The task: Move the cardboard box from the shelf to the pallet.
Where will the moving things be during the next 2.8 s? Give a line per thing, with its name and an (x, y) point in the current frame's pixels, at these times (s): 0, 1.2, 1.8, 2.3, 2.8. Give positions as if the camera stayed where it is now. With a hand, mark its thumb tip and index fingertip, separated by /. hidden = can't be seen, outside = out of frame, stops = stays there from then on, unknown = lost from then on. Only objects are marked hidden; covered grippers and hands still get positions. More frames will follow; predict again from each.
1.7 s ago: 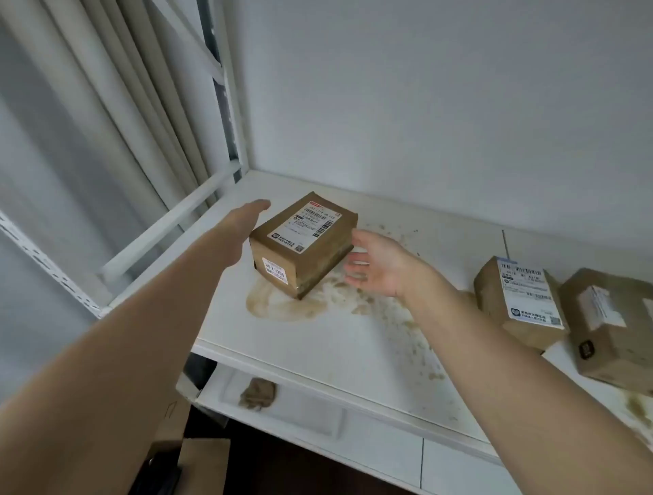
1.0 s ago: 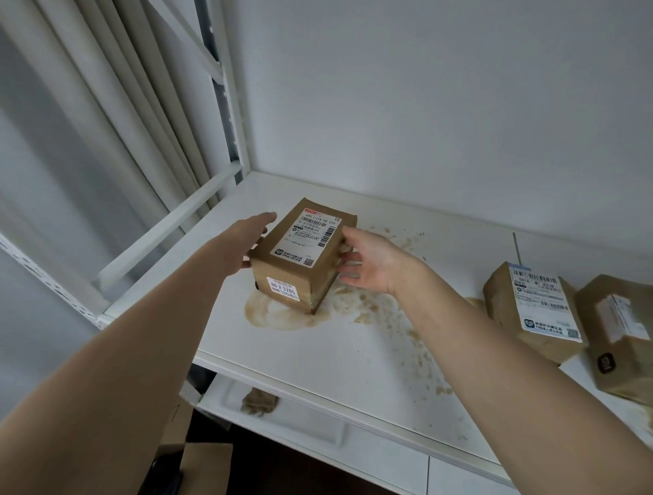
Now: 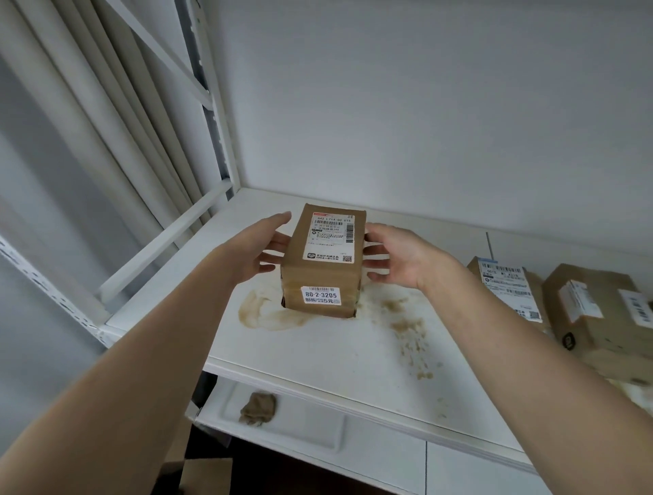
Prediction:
larger cardboard box with red-marked white label: (324, 259) (398, 294) (418, 261) stops
left hand: (293, 217)/(298, 247) (351, 235)/(352, 258) (218, 288)/(232, 303) (192, 398)/(202, 403) (228, 405)/(226, 404)
right hand: (361, 229)/(360, 243) (418, 240)/(410, 246) (237, 299)/(226, 304) (211, 405)/(205, 410) (296, 424)/(295, 424)

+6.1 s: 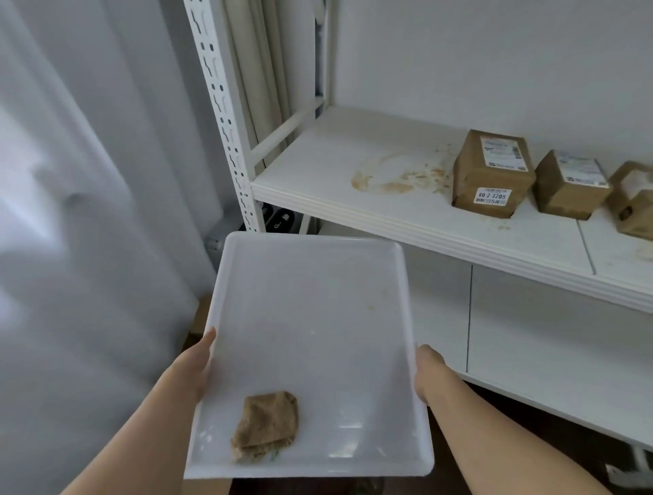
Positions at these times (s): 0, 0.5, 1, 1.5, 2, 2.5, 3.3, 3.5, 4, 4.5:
white plastic tray with brown rag: (311, 352) (300, 335) (286, 315) (348, 245) (372, 174) (362, 149) (362, 155) stops

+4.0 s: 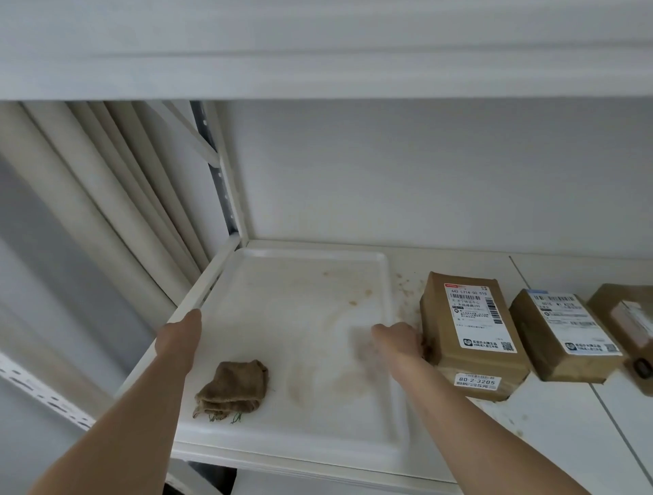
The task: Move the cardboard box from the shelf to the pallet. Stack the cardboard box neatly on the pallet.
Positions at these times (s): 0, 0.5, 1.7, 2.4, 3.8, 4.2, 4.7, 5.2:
larger cardboard box with red-marked white label: (473, 334) (473, 334) (473, 334) (466, 334) (480, 305) (480, 295) (490, 281) (488, 288)
white plastic tray with brown rag: (294, 342) (295, 343) (269, 339) stops
left hand: (195, 314)/(186, 328) (201, 310)/(191, 323) (441, 256)/(437, 264) (441, 275)/(429, 302) (461, 245)/(461, 276) (457, 287)/(473, 272) (473, 272)/(480, 252) (480, 266)/(479, 275)
right hand: (376, 332)/(373, 343) (377, 331)/(375, 341) (521, 287)/(521, 290) (526, 299)/(532, 311) (548, 268)/(526, 290) (566, 272)/(534, 277) (565, 277)/(550, 259) (578, 264)/(558, 264)

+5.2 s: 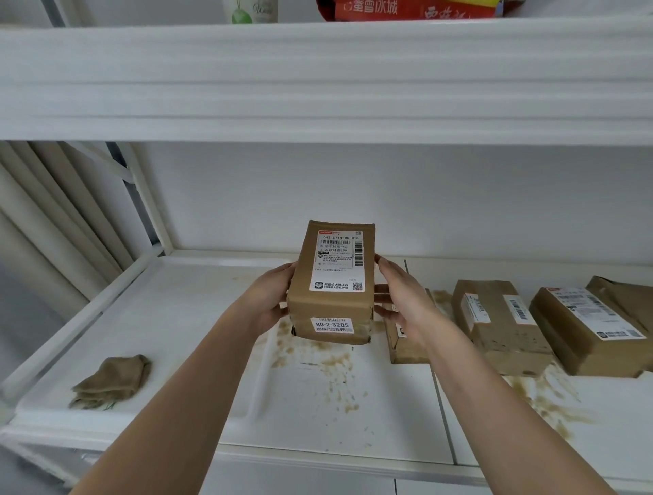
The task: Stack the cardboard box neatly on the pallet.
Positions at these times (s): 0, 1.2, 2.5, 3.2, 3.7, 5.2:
larger cardboard box with red-marked white label: (334, 282) (321, 258) (348, 282) (344, 280) (312, 292) (184, 276)
left hand: (307, 261)/(318, 270) (264, 248)/(295, 276) (312, 257)/(315, 263) (319, 300)/(309, 263) (288, 267)/(297, 266) (130, 275)/(138, 280)
right hand: (380, 258)/(368, 258) (372, 238)/(351, 238) (381, 292)/(368, 297) (379, 307)/(371, 292) (366, 272)/(348, 276) (171, 276)/(188, 266)

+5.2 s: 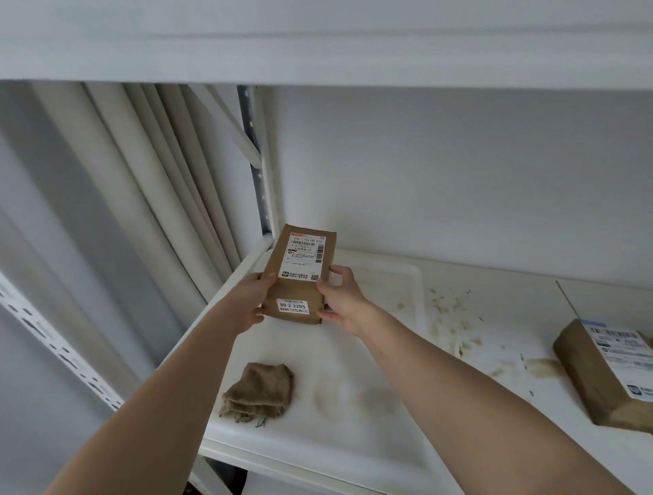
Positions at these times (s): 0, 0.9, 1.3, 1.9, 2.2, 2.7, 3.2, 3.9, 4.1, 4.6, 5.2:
larger cardboard box with red-marked white label: (300, 272) (279, 275) stops
small cardboard box with blue-marked white label: (610, 371) (610, 371) (610, 371) (610, 371) (610, 371) (610, 371) (609, 373) (623, 373) (642, 356) outside outside
left hand: (276, 274)/(277, 278) (258, 277)/(258, 277) (278, 255)/(268, 257) (436, 264)/(433, 265) (519, 287)/(520, 289) (590, 316)/(593, 320) (593, 343)/(592, 360) (624, 353)/(626, 372) (629, 325)/(627, 347) outside outside
right hand: (315, 278)/(326, 267) (296, 295)/(284, 268) (327, 280)/(321, 266) (484, 283)/(471, 269) (575, 303)/(559, 287) outside outside/(651, 373) outside outside outside outside

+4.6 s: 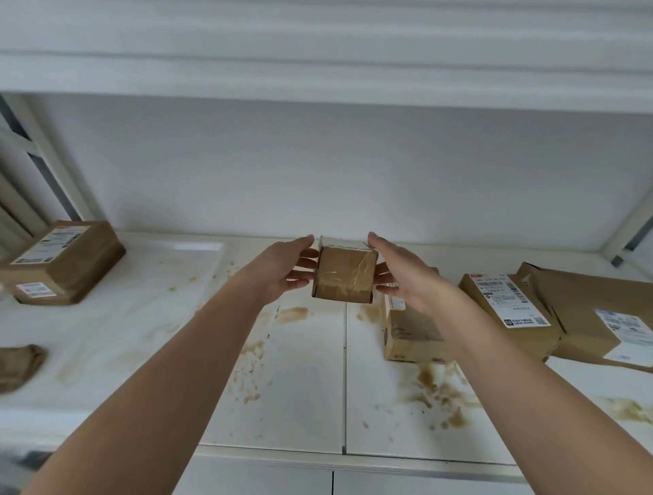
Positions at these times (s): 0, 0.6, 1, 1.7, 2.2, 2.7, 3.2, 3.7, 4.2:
small cardboard box with blue-marked white label: (345, 272) (341, 248) (337, 244) (340, 248) (346, 248) (341, 239) (320, 257) (276, 268) (182, 286)
left hand: (313, 239)/(321, 257) (322, 217)/(324, 234) (303, 210)/(313, 227) (330, 230)/(331, 204) (333, 230)/(337, 205) (306, 204)/(333, 226) (265, 215)/(292, 251) (220, 236)/(243, 271) (151, 252)/(169, 266)
right hand: (368, 235)/(360, 251) (368, 230)/(353, 233) (356, 225)/(352, 219) (383, 232)/(363, 245) (382, 236)/(359, 249) (368, 276)/(352, 264) (355, 266)/(340, 264) (308, 263)/(305, 281) (223, 296)/(212, 318)

